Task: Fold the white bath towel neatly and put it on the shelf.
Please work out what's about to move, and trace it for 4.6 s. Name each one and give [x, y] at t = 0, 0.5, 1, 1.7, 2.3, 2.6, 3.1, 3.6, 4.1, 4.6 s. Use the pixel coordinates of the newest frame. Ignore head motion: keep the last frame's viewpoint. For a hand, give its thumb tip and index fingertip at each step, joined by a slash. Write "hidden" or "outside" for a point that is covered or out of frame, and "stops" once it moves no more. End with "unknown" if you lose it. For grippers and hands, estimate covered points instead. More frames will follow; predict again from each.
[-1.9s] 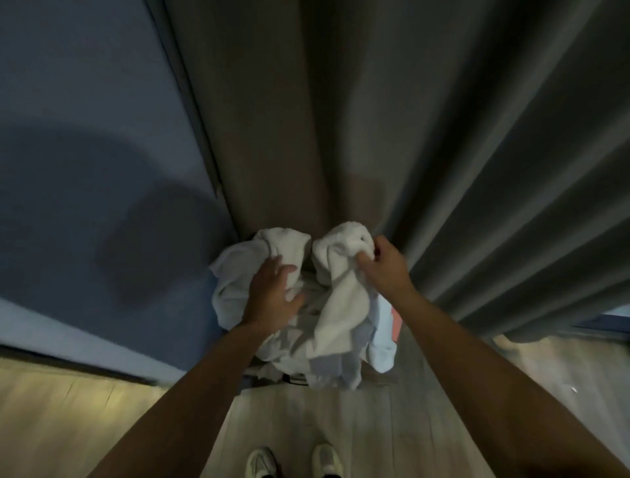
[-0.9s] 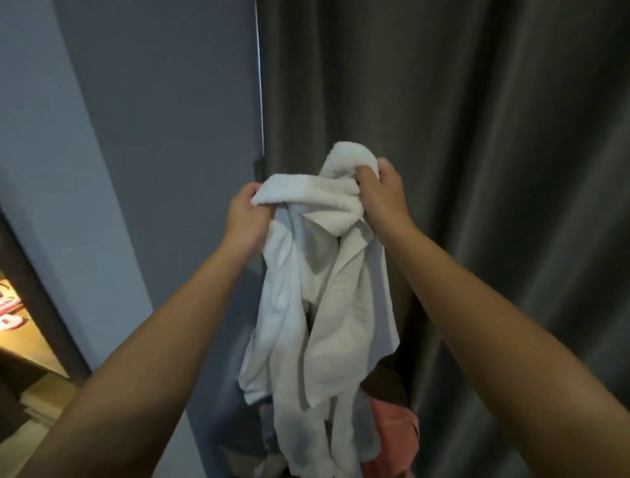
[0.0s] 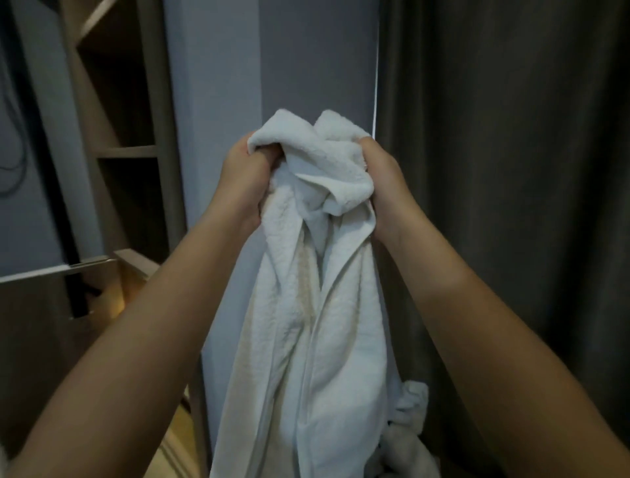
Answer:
white bath towel: [313, 306] [205, 366] [128, 372] [117, 336] [109, 320] [102, 331] [40, 365] outside outside [16, 452]
left hand: [277, 147]/[288, 142] [183, 261]/[190, 261] [126, 286]/[138, 289] [113, 284]/[116, 288] [125, 283]/[132, 286] [129, 295]/[134, 295] [70, 305]/[75, 305] outside [56, 381]/[62, 381] [67, 394]/[79, 385]
right hand: [344, 149]/[338, 152] [230, 263]/[222, 264] [194, 284]/[164, 296] [139, 282]/[130, 295] [137, 292]/[135, 292] [132, 306]/[132, 305] [66, 308]/[60, 310] outside [52, 393]/[42, 402] [78, 400]/[85, 400]

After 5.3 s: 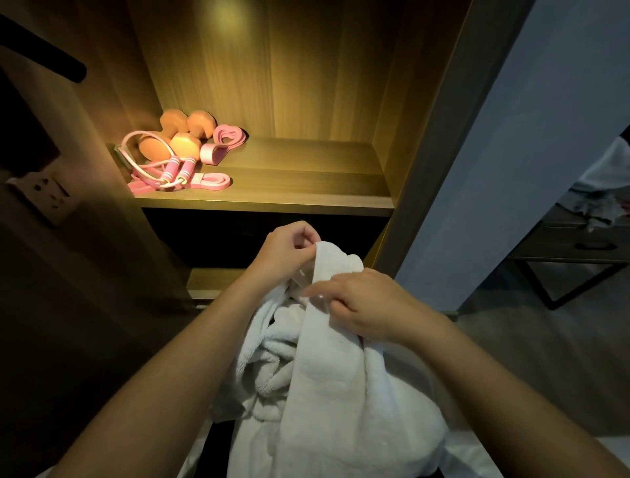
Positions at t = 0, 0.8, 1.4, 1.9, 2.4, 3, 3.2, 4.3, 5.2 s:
white bath towel: [330, 379] [333, 356] [329, 364] [323, 384] [334, 339] [340, 334] [339, 327] [326, 344] [320, 352]
left hand: [317, 247]/[321, 248] [291, 235]/[293, 243] [306, 272]/[314, 280] [305, 275]/[311, 286] [348, 208]/[362, 204] [306, 235]/[309, 238] [297, 205]/[311, 207] [321, 217]/[320, 221] [306, 225]/[305, 229]
right hand: [327, 292]/[300, 293] [394, 272]/[391, 260] [373, 267]/[353, 249] [360, 320]/[355, 312] [357, 235]/[359, 207] [407, 217]/[406, 220] [402, 222]/[409, 207] [330, 237]/[334, 226] [334, 229]/[335, 237]

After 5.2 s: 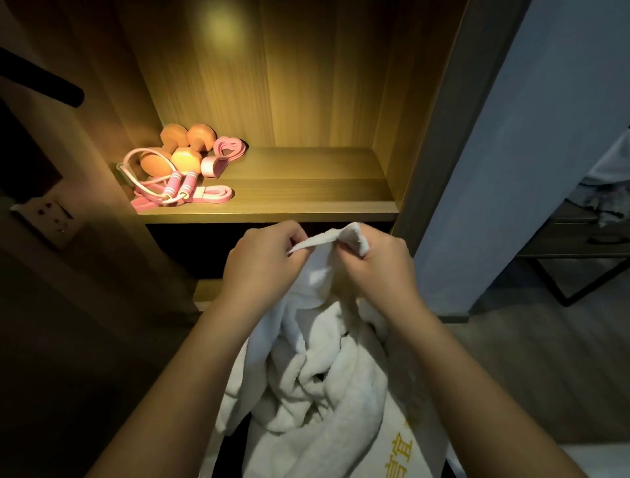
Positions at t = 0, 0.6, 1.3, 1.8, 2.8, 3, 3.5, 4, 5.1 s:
left hand: [309, 238]/[308, 243] [317, 243]/[320, 251] [258, 249]/[268, 265] [275, 275]/[268, 280] [321, 298]/[332, 307] [316, 301]/[331, 302] [315, 306]/[329, 309] [326, 311]/[334, 330] [332, 301]/[343, 298]
right hand: [338, 241]/[339, 249] [324, 265]/[318, 233] [351, 253]/[358, 220] [364, 240]/[364, 251] [337, 300]/[323, 280] [332, 307]/[316, 286] [328, 319]/[336, 271] [341, 294]/[340, 294] [348, 289]/[347, 297]

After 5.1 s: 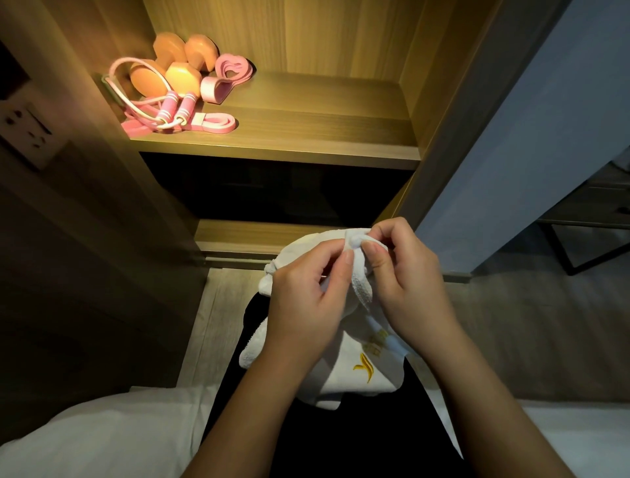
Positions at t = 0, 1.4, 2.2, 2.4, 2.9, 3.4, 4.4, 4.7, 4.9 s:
white bath towel: [345, 330] [375, 267] outside outside outside [348, 287] [304, 346] [306, 349] [297, 344]
left hand: [345, 249]/[358, 246] [415, 118]/[385, 145] outside unknown
right hand: [364, 238]/[362, 246] [394, 4]/[394, 21] unknown

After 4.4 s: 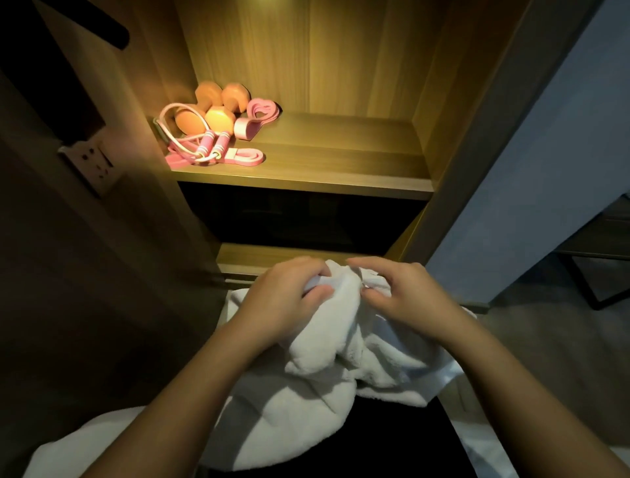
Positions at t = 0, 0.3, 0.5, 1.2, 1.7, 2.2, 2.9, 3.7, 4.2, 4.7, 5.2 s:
white bath towel: [325, 360] [326, 364] [318, 359] [326, 362] [332, 364] [327, 365] [326, 358] [324, 352] [323, 352] [321, 351] [320, 346]
left hand: [332, 283]/[332, 280] [323, 297]/[321, 288] [281, 300]/[277, 280] [338, 313]/[345, 316] [336, 357]/[339, 342] [322, 307]/[321, 321] [321, 290]/[338, 274] [309, 263]/[309, 260] [287, 340]/[289, 331] [287, 309]/[285, 320] [284, 319]/[282, 306]
right hand: [359, 288]/[344, 259] [356, 307]/[345, 297] [365, 303]/[357, 294] [368, 293]/[359, 261] [367, 320]/[361, 317] [353, 322]/[341, 308] [353, 342]/[351, 349] [358, 342]/[355, 345] [353, 343]/[356, 349] [350, 347]/[361, 355] [341, 357]/[351, 366]

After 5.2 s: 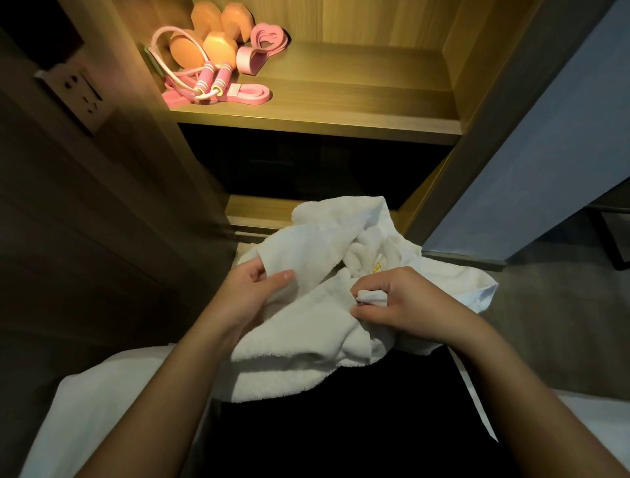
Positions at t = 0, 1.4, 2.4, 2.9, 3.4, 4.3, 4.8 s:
white bath towel: [330, 296] [342, 297] [340, 294] [340, 293] [354, 294] [347, 154] [352, 132]
left hand: [292, 267]/[290, 255] [326, 283]/[330, 299] [336, 285]/[329, 310] [340, 293]/[328, 310] [340, 289]/[327, 305] outside outside
right hand: [352, 307]/[362, 316] [351, 307]/[346, 308] [345, 307]/[359, 319] [342, 311]/[346, 315] [407, 291]/[404, 302] outside outside

